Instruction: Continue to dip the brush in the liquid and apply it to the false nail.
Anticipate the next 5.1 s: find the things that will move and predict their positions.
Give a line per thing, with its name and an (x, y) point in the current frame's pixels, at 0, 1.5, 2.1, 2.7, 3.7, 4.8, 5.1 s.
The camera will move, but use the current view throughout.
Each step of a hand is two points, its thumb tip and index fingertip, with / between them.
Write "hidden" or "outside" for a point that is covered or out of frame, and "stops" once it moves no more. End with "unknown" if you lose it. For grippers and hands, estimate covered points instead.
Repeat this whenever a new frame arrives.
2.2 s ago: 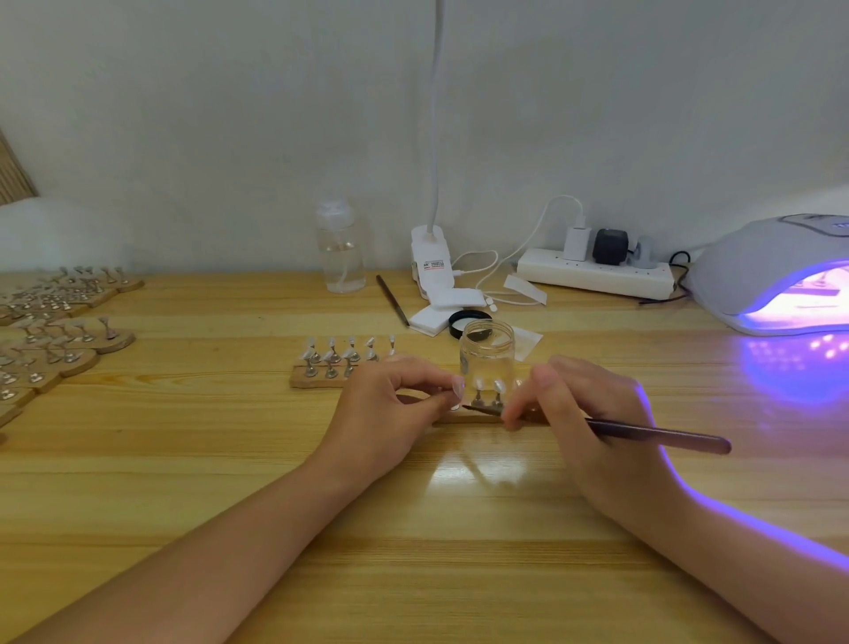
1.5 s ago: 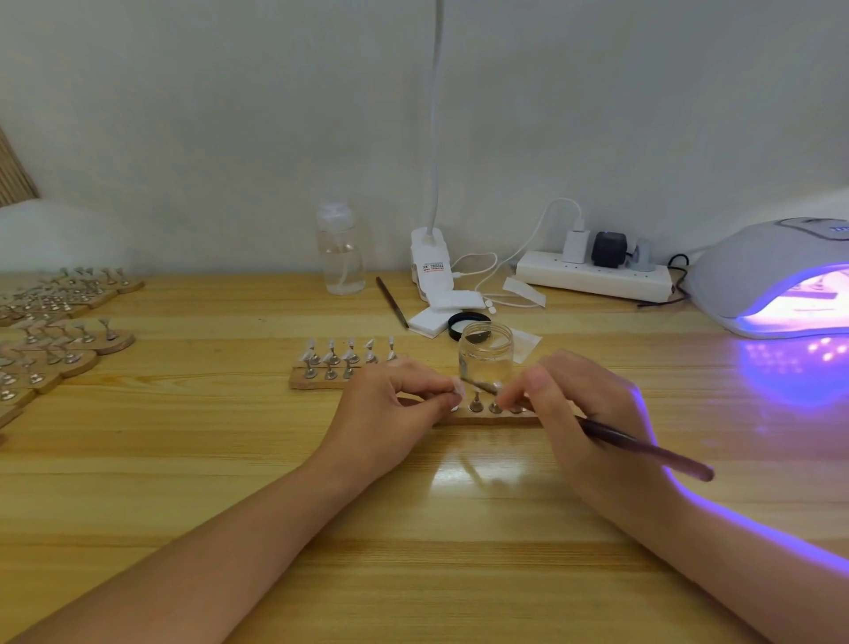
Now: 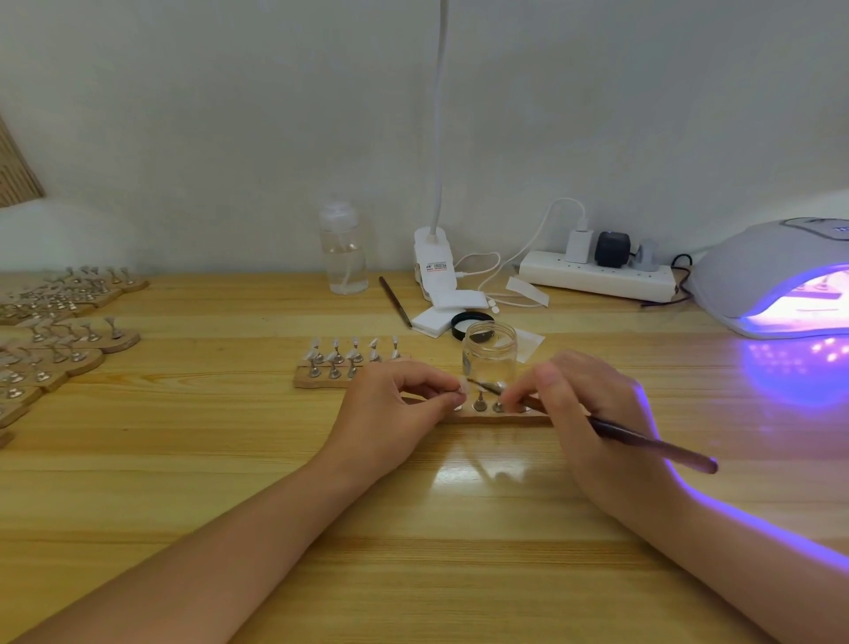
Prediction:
dark-handled nail brush: (594, 425) (599, 424) (597, 425) (600, 422) (586, 423) (596, 414) (570, 416)
left hand: (467, 396)/(474, 385) (462, 396)/(469, 387) (464, 397)/(470, 388) (462, 400)/(471, 392) (462, 398)/(473, 385) (458, 381)/(475, 369) (454, 380)/(471, 383)
right hand: (539, 361)/(501, 407) (545, 356)/(499, 404) (545, 359)/(502, 410) (545, 357)/(501, 410) (530, 359)/(494, 401) (546, 351)/(502, 386) (515, 363)/(483, 386)

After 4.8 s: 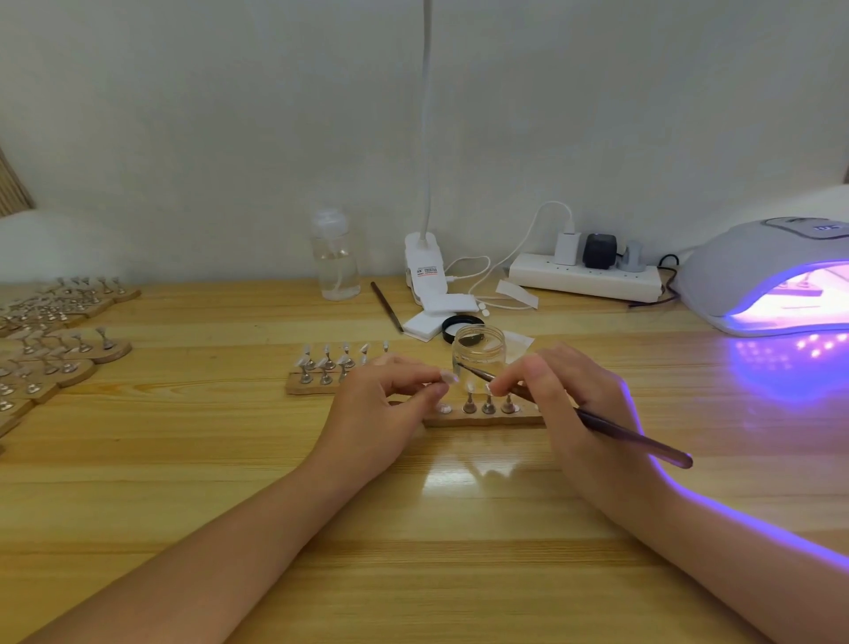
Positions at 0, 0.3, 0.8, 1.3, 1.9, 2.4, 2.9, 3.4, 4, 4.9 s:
dark-handled nail brush: (578, 414) (554, 417) (551, 424) (573, 429) (551, 422) (567, 424) (568, 423) (573, 415) (577, 420) (571, 425)
right hand: (529, 354)/(488, 389) (500, 366)/(470, 389) (495, 372)/(463, 403) (513, 366)/(483, 411) (498, 370)/(469, 399) (512, 363)/(480, 400) (512, 363)/(478, 410) (523, 358)/(484, 392) (521, 359)/(484, 401) (513, 366)/(479, 414)

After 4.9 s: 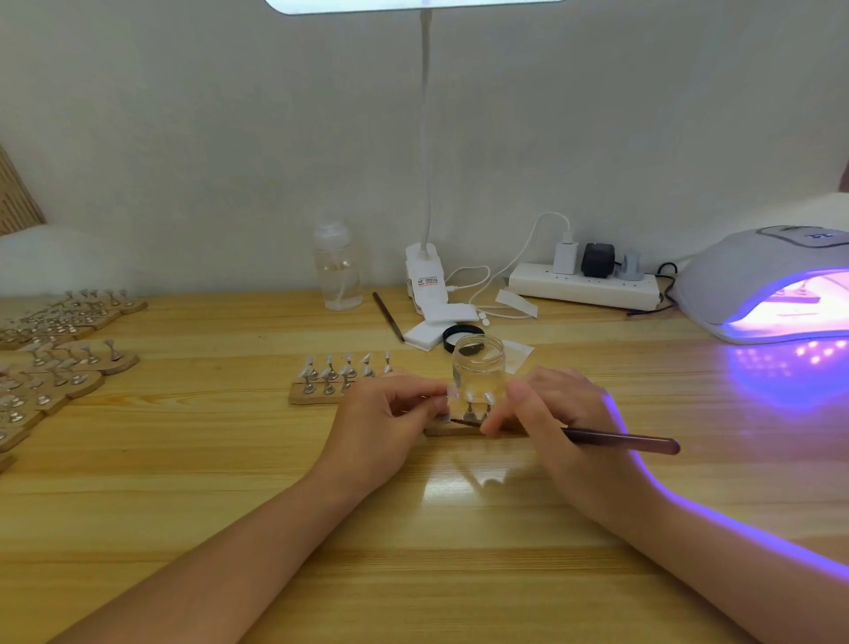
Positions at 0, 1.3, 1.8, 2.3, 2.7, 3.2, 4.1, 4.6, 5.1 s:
dark-handled nail brush: (568, 434) (570, 417) (560, 425) (577, 433) (571, 431) (568, 431) (556, 423) (571, 437) (560, 429)
left hand: (445, 400)/(465, 388) (448, 401)/(456, 386) (450, 402)/(456, 389) (450, 402)/(455, 390) (451, 402)/(455, 392) (449, 401)/(453, 389) (447, 402)/(449, 394) (449, 406)/(450, 399) (450, 402)/(451, 392)
right hand: (510, 376)/(478, 423) (523, 359)/(484, 397) (511, 371)/(476, 407) (523, 372)/(485, 422) (514, 373)/(481, 414) (512, 376)/(479, 424) (505, 374)/(470, 403) (515, 376)/(479, 424) (502, 378)/(471, 415)

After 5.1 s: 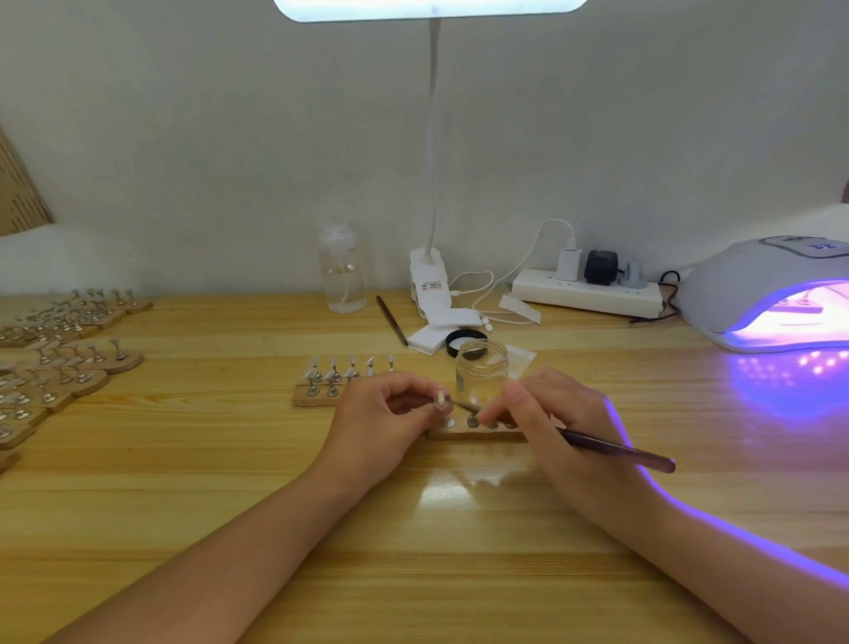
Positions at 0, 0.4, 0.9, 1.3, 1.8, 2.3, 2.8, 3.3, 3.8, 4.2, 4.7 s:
dark-handled nail brush: (564, 434) (590, 416) (598, 408) (604, 398) (604, 395) (626, 383) (548, 287) (533, 299) (573, 293) (602, 321) (569, 409)
false nail on metal stand: (442, 400) (448, 406) (453, 416) stops
false nail on metal stand: (472, 417) (472, 417) (472, 417) (478, 410) (481, 417) (454, 373) stops
left hand: (454, 406)/(455, 396) (462, 412)/(457, 391) (470, 421)/(463, 379) (495, 416)/(485, 411) (487, 420)/(492, 422) (466, 383)/(470, 376) (470, 382)/(474, 374) (469, 379)/(470, 374) (468, 384)/(472, 374) (468, 379)/(475, 373) (463, 378)/(466, 370)
right hand: (506, 382)/(475, 420) (547, 358)/(504, 386) (564, 348)/(513, 379) (550, 343)/(522, 371) (545, 343)/(527, 367) (564, 326)/(553, 342) (486, 277)/(523, 305) (474, 290)/(507, 317) (525, 266)/(549, 311) (568, 276)/(534, 301) (524, 353)/(484, 374)

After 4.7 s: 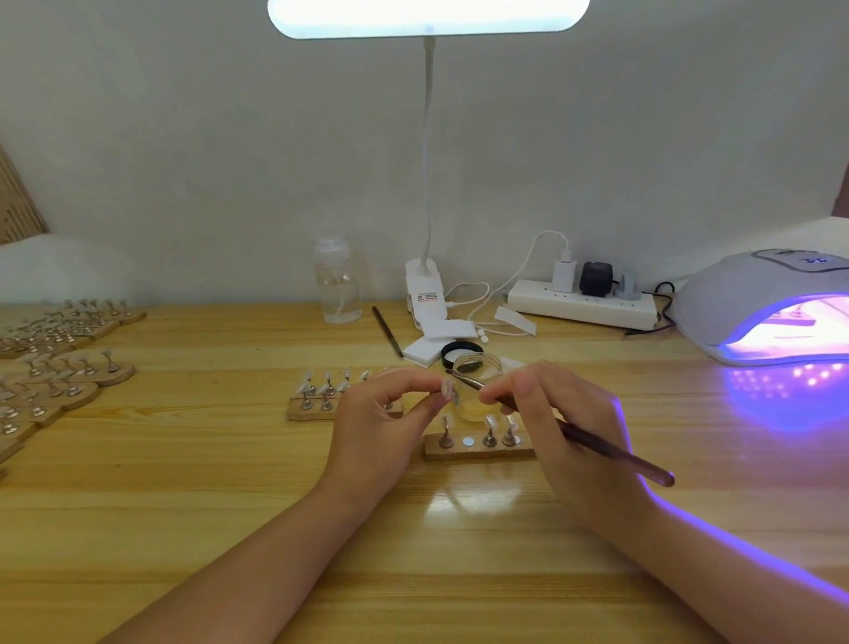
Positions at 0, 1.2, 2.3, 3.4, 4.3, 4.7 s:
right hand: (517, 371)/(478, 391) (515, 376)/(479, 409) (528, 370)/(482, 407) (525, 374)/(478, 403) (518, 376)/(473, 415) (519, 372)/(476, 402)

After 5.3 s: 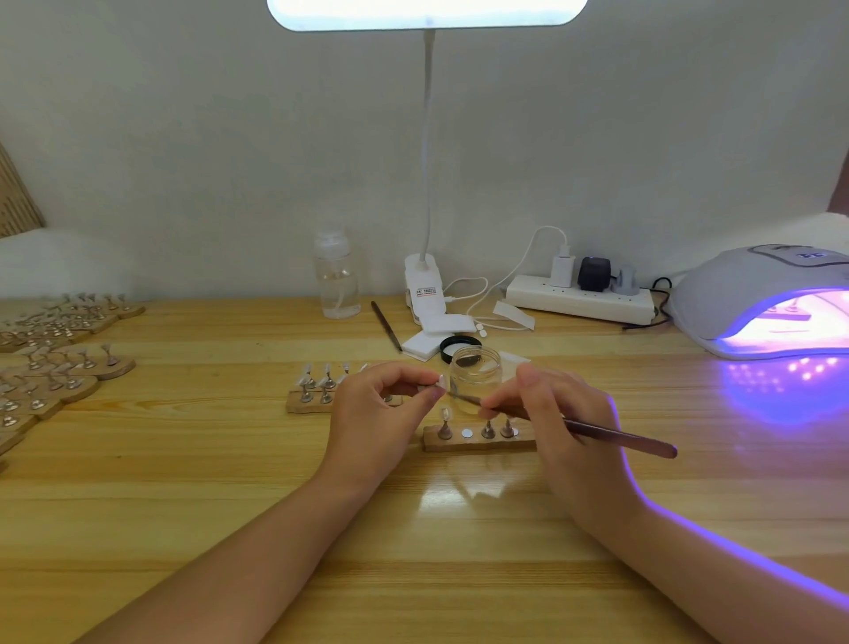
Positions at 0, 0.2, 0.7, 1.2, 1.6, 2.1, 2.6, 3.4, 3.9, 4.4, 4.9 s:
dark-handled nail brush: (565, 424) (555, 423) (543, 417) (579, 412) (537, 436) (546, 429) (559, 431) (539, 425) (560, 434) (541, 423) (563, 431)
right hand: (519, 361)/(478, 399) (513, 364)/(473, 400) (503, 368)/(468, 389) (537, 350)/(497, 364) (479, 392)/(464, 390) (504, 371)/(466, 406) (517, 366)/(477, 401) (489, 374)/(467, 393) (511, 372)/(481, 419) (496, 370)/(473, 396) (524, 366)/(485, 410)

